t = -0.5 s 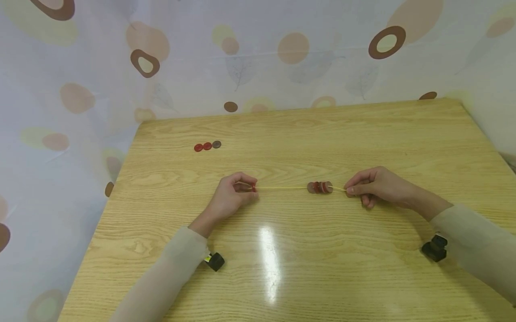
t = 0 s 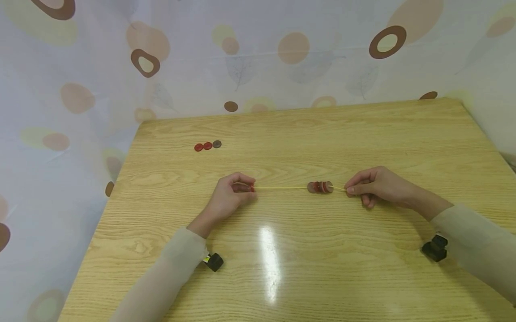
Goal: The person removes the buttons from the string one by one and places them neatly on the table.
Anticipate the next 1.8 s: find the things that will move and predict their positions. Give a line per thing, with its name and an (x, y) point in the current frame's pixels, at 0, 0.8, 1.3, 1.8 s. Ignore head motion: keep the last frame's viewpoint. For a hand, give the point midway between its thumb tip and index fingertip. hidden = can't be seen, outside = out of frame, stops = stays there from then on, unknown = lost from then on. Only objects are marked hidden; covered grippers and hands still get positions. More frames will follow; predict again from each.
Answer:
red button: (252, 188) (248, 187) (244, 184) (243, 165)
left hand: (262, 188) (258, 187) (254, 183) (253, 167)

